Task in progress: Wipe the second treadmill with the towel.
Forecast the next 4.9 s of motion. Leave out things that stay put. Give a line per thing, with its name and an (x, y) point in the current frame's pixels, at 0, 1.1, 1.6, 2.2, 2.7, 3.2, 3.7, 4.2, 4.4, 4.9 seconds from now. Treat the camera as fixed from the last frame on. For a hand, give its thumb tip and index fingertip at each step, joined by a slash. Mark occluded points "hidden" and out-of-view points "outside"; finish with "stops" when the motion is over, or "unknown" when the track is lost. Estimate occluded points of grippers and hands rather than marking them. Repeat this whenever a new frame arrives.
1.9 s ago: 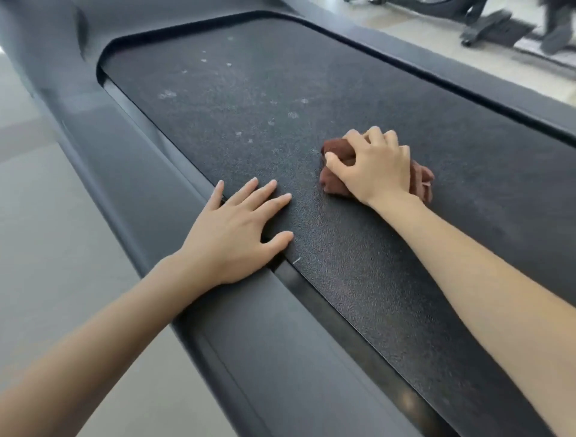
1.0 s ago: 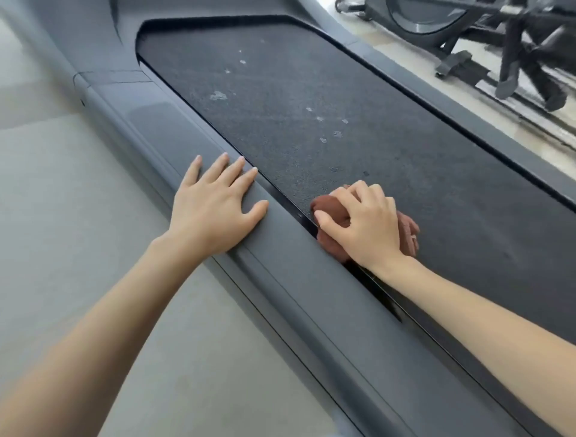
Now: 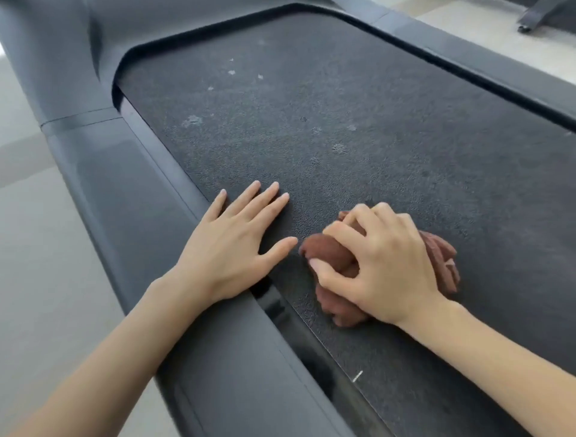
brown towel: (376, 266) (401, 181) (373, 174) (253, 148) (237, 190) (216, 108) (208, 70) (186, 108) (183, 69) (163, 110)
left hand: (295, 237)/(290, 185) (294, 238)/(291, 187) (263, 240)/(276, 195) (132, 152)/(155, 129) (155, 125)/(162, 99) (149, 122)/(145, 86) (145, 118)/(138, 84) (122, 86)/(111, 50) (121, 86)/(111, 49) (103, 78)/(110, 56)
right hand: (313, 258)/(329, 241) (351, 165)/(361, 151) (320, 161)/(335, 146) (199, 134)/(221, 125) (192, 167)/(227, 165) (176, 93)/(197, 90) (165, 58)/(181, 53) (138, 100)/(162, 100) (140, 53)/(159, 51) (125, 101)/(150, 101)

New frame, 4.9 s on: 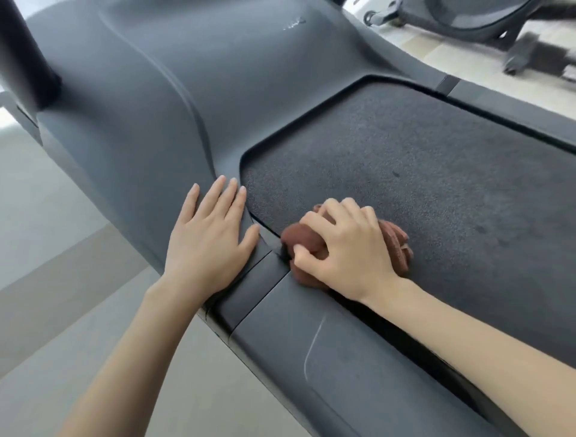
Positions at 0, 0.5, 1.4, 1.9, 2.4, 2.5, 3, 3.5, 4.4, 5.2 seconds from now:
brown towel: (345, 250) (319, 219) (390, 282) (572, 328) (451, 179) (460, 206) (443, 243) (384, 159) (366, 118) (487, 341)
left hand: (259, 216)/(241, 176) (242, 225)/(243, 194) (265, 235)/(250, 197) (428, 259)/(424, 218) (427, 262)/(429, 219) (420, 259)/(421, 216) (332, 218)/(335, 187) (328, 217)/(332, 184) (313, 205)/(319, 174) (343, 234)/(351, 203)
right hand: (296, 245)/(306, 230) (269, 209)/(282, 196) (342, 275)/(348, 256) (516, 306)/(512, 292) (418, 156)/(430, 150) (421, 182)/(432, 175) (398, 223)/(403, 218) (350, 143)/(364, 135) (338, 99)/(350, 98) (431, 321)/(436, 303)

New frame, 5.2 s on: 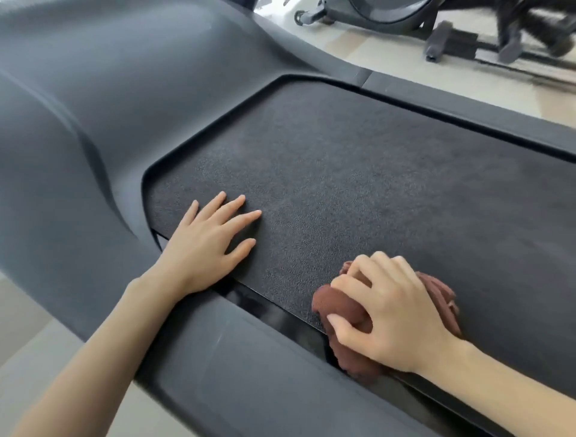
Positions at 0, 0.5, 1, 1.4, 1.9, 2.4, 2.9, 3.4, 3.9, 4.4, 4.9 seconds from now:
brown towel: (383, 320) (361, 174) (465, 301) (436, 195) (526, 351) (334, 243) (136, 388) hidden hidden hidden hidden
left hand: (252, 238)/(261, 205) (275, 250)/(271, 211) (375, 261)/(349, 220) (364, 265)/(341, 233) (365, 265)/(348, 227) (268, 356)/(265, 309) outside unknown
right hand: (332, 311)/(341, 291) (330, 152)/(344, 146) (415, 276)/(420, 266) (404, 168)/(417, 162) (461, 321)/(467, 309) (282, 239)/(293, 225) outside/(50, 405) unknown

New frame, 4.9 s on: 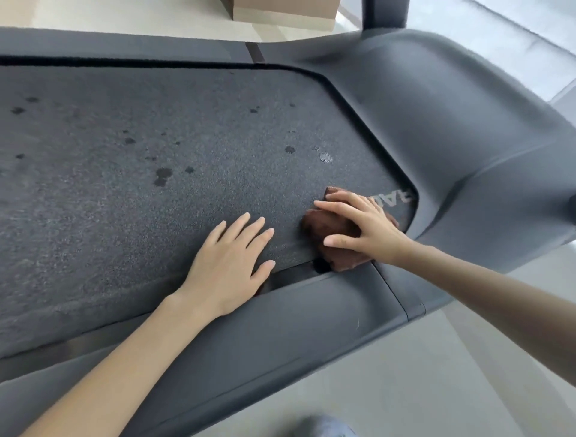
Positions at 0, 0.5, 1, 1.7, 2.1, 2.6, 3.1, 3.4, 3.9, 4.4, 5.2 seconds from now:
brown towel: (347, 230) (358, 198) (373, 219) (353, 203) (340, 175) (341, 221) (315, 161) (308, 160) (285, 209) (265, 169) (214, 146)
left hand: (272, 257)/(273, 221) (293, 238)/(294, 210) (306, 229)/(298, 200) (294, 231)/(295, 200) (290, 234)/(292, 207) (271, 236)/(273, 202) (249, 239)/(251, 209) (247, 239)/(250, 206) (189, 263)/(198, 229) (175, 266)/(184, 226) (126, 274)/(132, 234)
right hand: (322, 238)/(313, 203) (328, 191)/(326, 173) (343, 241)/(343, 203) (323, 212)/(324, 180) (314, 175)/(312, 146) (308, 238)/(303, 200) (283, 163)/(284, 137) (271, 159)/(278, 137) (249, 222)/(242, 188) (227, 171)/(233, 146) (172, 145)/(182, 123)

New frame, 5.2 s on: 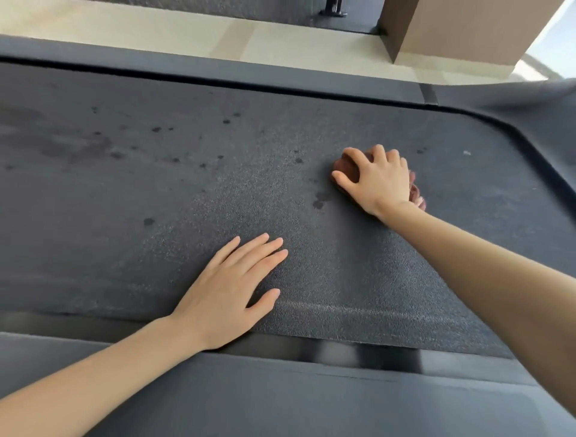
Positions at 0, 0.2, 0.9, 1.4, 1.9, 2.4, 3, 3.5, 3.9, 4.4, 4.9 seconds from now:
brown towel: (375, 180) (363, 250) (331, 173) (324, 309) (291, 176) (312, 308) (226, 180) (157, 298) (161, 193) (143, 247) (114, 196)
left hand: (279, 287)/(288, 248) (270, 285)/(280, 242) (235, 276)/(242, 238) (223, 276)/(229, 235) (222, 274)/(228, 236) (205, 271)/(217, 236) (100, 246)/(99, 207) (53, 251)/(80, 207) (55, 242)/(64, 198) (43, 238)/(55, 201) outside/(13, 212)
right hand: (336, 172)/(349, 153) (314, 251)/(319, 216) (290, 166)/(305, 147) (269, 328)/(264, 281) (250, 170)/(264, 149) (257, 337)/(249, 289) (179, 178)/(194, 154) (105, 302)/(132, 260) (113, 191)/(135, 167) (92, 256)/(110, 220) (53, 204)/(77, 178)

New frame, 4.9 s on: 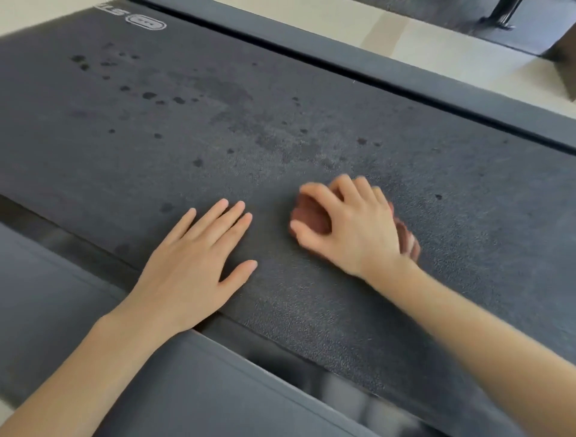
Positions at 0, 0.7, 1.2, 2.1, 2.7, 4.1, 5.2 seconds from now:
brown towel: (351, 225) (308, 320) (219, 146) (246, 139) (193, 224) (129, 117) (71, 93)
left hand: (252, 258)/(248, 211) (133, 262)/(123, 208) (127, 251)/(107, 203) (90, 228)/(73, 186) (82, 193)/(110, 157) outside/(14, 118) outside
right hand: (294, 218)/(308, 189) (243, 331)/(250, 279) (163, 139)/(184, 118) (195, 131)/(214, 110) (134, 244)/(146, 208) (80, 108)/(114, 93) (9, 88)/(40, 68)

